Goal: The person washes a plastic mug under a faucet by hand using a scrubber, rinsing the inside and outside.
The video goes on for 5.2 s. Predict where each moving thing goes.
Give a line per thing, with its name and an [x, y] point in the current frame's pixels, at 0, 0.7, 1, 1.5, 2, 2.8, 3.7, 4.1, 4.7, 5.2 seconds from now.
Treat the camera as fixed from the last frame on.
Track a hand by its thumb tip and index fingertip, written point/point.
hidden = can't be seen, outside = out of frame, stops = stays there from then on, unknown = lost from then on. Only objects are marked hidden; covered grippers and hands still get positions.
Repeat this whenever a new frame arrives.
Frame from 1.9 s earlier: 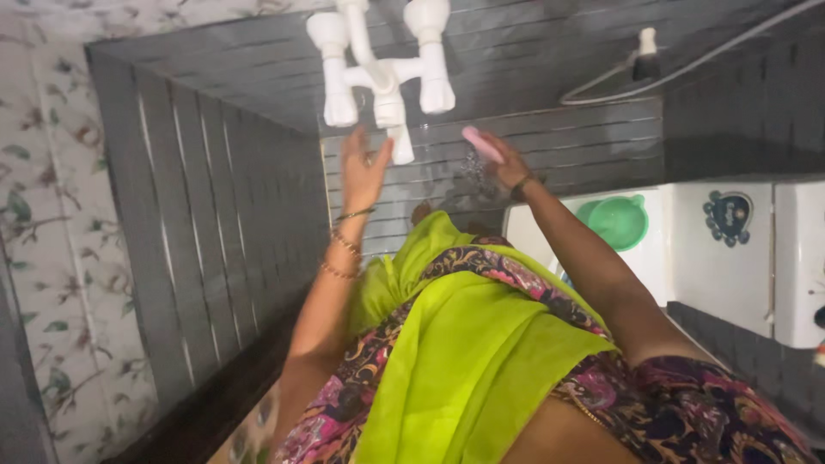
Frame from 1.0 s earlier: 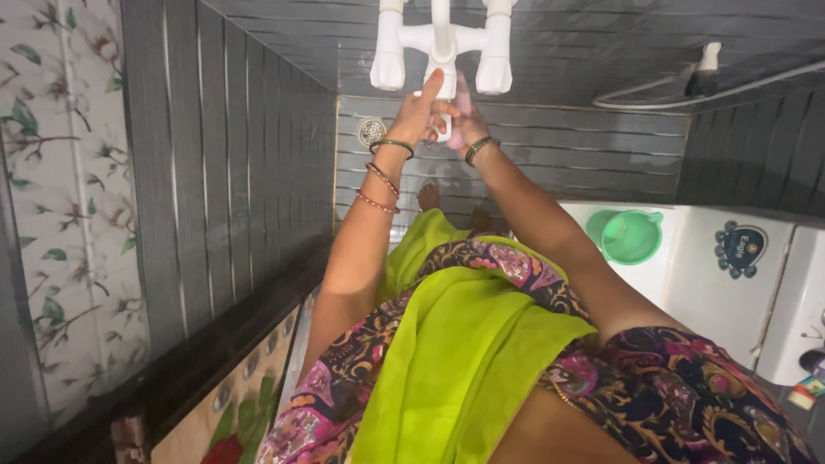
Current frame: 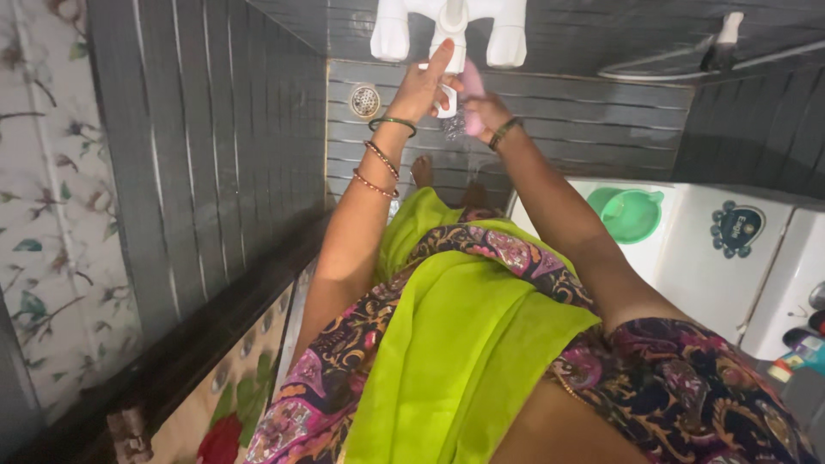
green plastic mug: [627, 214] [627, 214] [627, 214] [627, 214] [627, 214] [627, 214] [627, 214] [627, 214] [539, 129] [486, 121]
pink sponge with steel wool scrubber: [469, 98] [522, 117] [525, 116] [541, 113] [549, 116] [545, 136] [542, 152] [559, 176] [578, 148] [569, 76]
left hand: [447, 44]/[458, 72] [471, 62]/[444, 71] [477, 62]/[443, 57] [487, 71]/[478, 89] [479, 71]/[451, 77] [395, 73]/[359, 71] [500, 173]/[514, 160] [475, 172]/[491, 155] [501, 117]/[497, 77] [476, 115]/[480, 107]
right hand: [462, 104]/[450, 75] [530, 123]/[533, 96] [533, 126]/[534, 97] [558, 114]/[549, 97] [562, 121]/[562, 105] [551, 143]/[553, 125] [534, 171]/[543, 141] [547, 187]/[561, 162] [587, 173]/[569, 139] [566, 115]/[573, 41]

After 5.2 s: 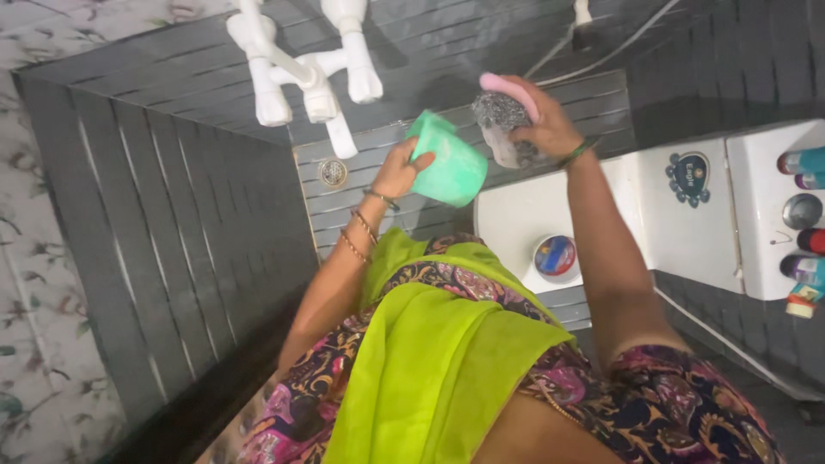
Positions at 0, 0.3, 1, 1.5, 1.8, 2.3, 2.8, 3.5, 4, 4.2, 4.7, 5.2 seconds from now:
green plastic mug: [446, 161] [418, 174] [393, 163] [381, 155] [360, 149] [376, 116] [344, 132] [349, 103] [347, 131] [351, 138] [346, 142] [328, 144]
pink sponge with steel wool scrubber: [504, 110] [428, 140] [390, 154] [363, 116] [362, 122] [329, 59] [358, 107] [342, 115] [325, 62] [327, 94] [316, 92] [340, 116]
left hand: [437, 158]/[440, 150] [420, 189]/[431, 163] [420, 190]/[423, 168] [420, 174]/[409, 141] [407, 156]/[382, 122] [411, 148]/[395, 105] [394, 148]/[362, 106] [395, 135]/[356, 106] [403, 147]/[361, 110] [400, 143]/[361, 109] [404, 143]/[364, 103] [381, 151]/[340, 112]
right hand: [512, 142]/[499, 81] [425, 168]/[430, 120] [394, 164]/[393, 144] [360, 124]/[359, 109] [364, 128]/[354, 112] [337, 75]/[323, 60] [369, 118]/[348, 97] [351, 111]/[318, 99] [333, 82]/[306, 73] [322, 95]/[312, 81] [330, 104]/[319, 93] [351, 123]/[333, 108]

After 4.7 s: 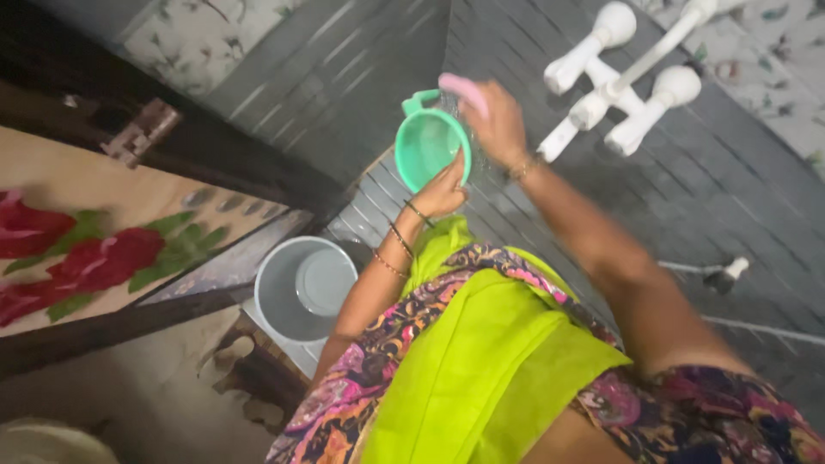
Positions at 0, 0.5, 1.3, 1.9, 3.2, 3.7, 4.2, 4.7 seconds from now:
green plastic mug: [433, 148] [422, 135] [435, 124] [445, 137] [428, 119] [429, 124] [449, 111] [427, 106]
pink sponge with steel wool scrubber: [462, 98] [459, 129] [448, 130] [483, 81] [493, 128] [425, 159] [424, 135] [442, 140]
left hand: [464, 193]/[471, 140] [445, 180]/[451, 127] [398, 128]/[430, 116] [415, 138]/[442, 127] [371, 122]/[403, 110] [385, 135]/[403, 119] [404, 133]/[418, 121] [383, 123]/[404, 108]
right hand: [460, 115]/[462, 101] [460, 142]/[461, 119] [451, 137]/[449, 110] [484, 84]/[483, 63] [488, 138]/[499, 114] [432, 163]/[417, 140] [431, 148]/[426, 123] [440, 148]/[446, 126]

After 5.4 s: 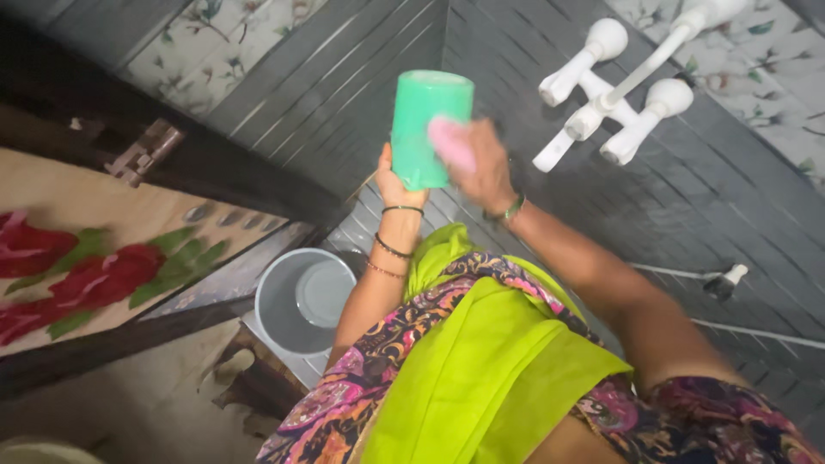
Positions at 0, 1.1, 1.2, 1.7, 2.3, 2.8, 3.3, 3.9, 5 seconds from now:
green plastic mug: [428, 126] [419, 131] [430, 144] [451, 179] [446, 176] [430, 154] [455, 165] [453, 131] [440, 130]
pink sponge with steel wool scrubber: [451, 144] [498, 124] [509, 110] [488, 106] [462, 118] [457, 169] [479, 110] [497, 112] [479, 103]
left hand: [391, 144]/[409, 128] [386, 141]/[405, 121] [383, 141]/[407, 126] [441, 138]/[443, 131] [420, 121]/[423, 116] [408, 115]/[408, 120] [427, 113]/[425, 127] [436, 137]/[439, 126] [456, 177]/[451, 140]
right hand: [458, 137]/[471, 111] [488, 143]/[494, 94] [497, 141]/[506, 78] [488, 137]/[470, 83] [462, 127]/[463, 108] [463, 175]/[453, 152] [464, 147]/[460, 127] [488, 121]/[500, 93] [478, 115]/[485, 100]

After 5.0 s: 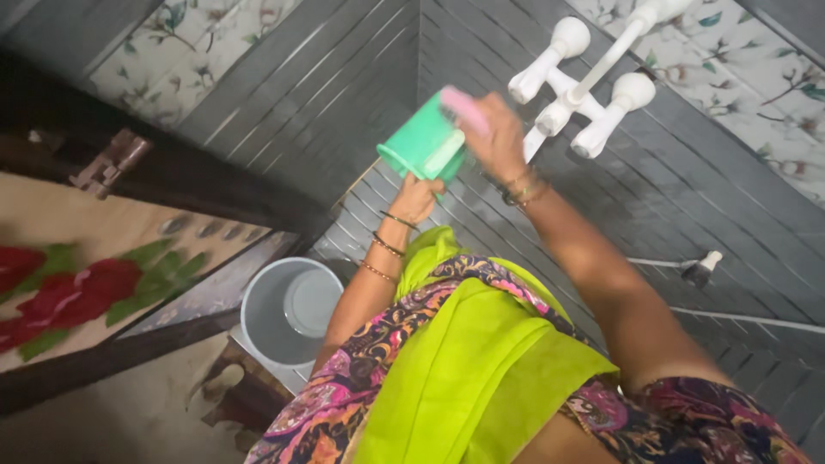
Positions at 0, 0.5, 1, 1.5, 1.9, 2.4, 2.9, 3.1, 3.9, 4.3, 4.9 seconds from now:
green plastic mug: [427, 139] [430, 141] [419, 145] [390, 141] [388, 132] [395, 138] [395, 143] [395, 142] [407, 143] stops
pink sponge with steel wool scrubber: [464, 113] [477, 116] [470, 139] [465, 135] [458, 141] [459, 126] [444, 163] [454, 126] [466, 128] [457, 128] [467, 128]
left hand: [442, 185]/[438, 150] [450, 191]/[441, 157] [442, 184]/[432, 150] [438, 172]/[437, 159] [431, 157]/[427, 142] [430, 163]/[423, 142] [431, 162]/[424, 139] [429, 166]/[422, 142] [437, 175]/[431, 146] stops
right hand: [464, 126]/[470, 111] [469, 138]/[463, 116] [468, 136]/[470, 119] [454, 135]/[459, 125] [451, 139]/[459, 126] [445, 134]/[451, 121] [437, 159]/[440, 132] [446, 132]/[458, 123] [458, 130]/[459, 114] [446, 138]/[459, 123] [452, 136]/[460, 122]

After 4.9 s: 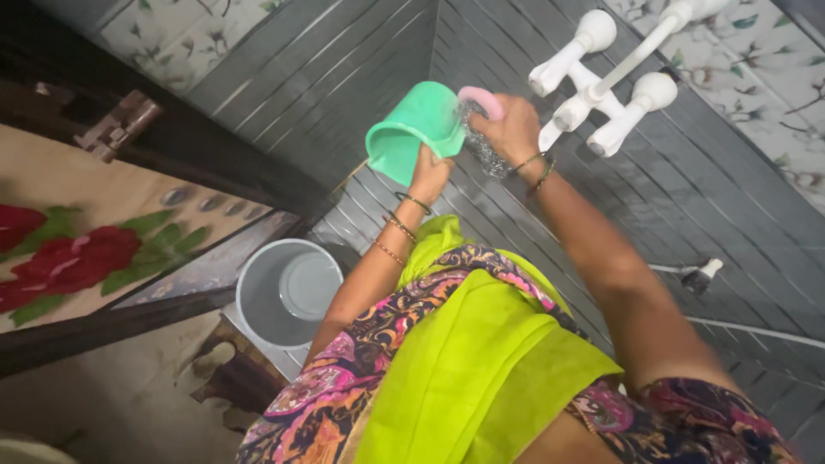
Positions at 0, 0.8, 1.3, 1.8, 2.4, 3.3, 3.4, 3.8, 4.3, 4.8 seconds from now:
green plastic mug: [415, 133] [425, 122] [444, 146] [435, 139] [438, 141] [456, 122] [453, 126] [445, 132] [449, 138] [469, 141]
pink sponge with steel wool scrubber: [480, 116] [530, 92] [486, 105] [465, 139] [468, 97] [539, 90] [527, 99] [532, 113] [487, 120] [510, 93]
left hand: [447, 161]/[437, 133] [430, 160]/[424, 125] [450, 182]/[454, 132] [448, 175]/[448, 130] [446, 173]/[446, 139] [437, 172]/[441, 124] [440, 173]/[445, 125] [465, 166]/[461, 134] [461, 179]/[469, 155] [462, 187]/[484, 160]
right hand: [465, 123]/[473, 109] [512, 92]/[511, 68] [477, 110]/[489, 103] [458, 137]/[470, 122] [461, 119]/[476, 104] [525, 88]/[531, 53] [514, 100]/[524, 65] [520, 112]/[529, 89] [478, 125]/[490, 109] [501, 97]/[502, 71]

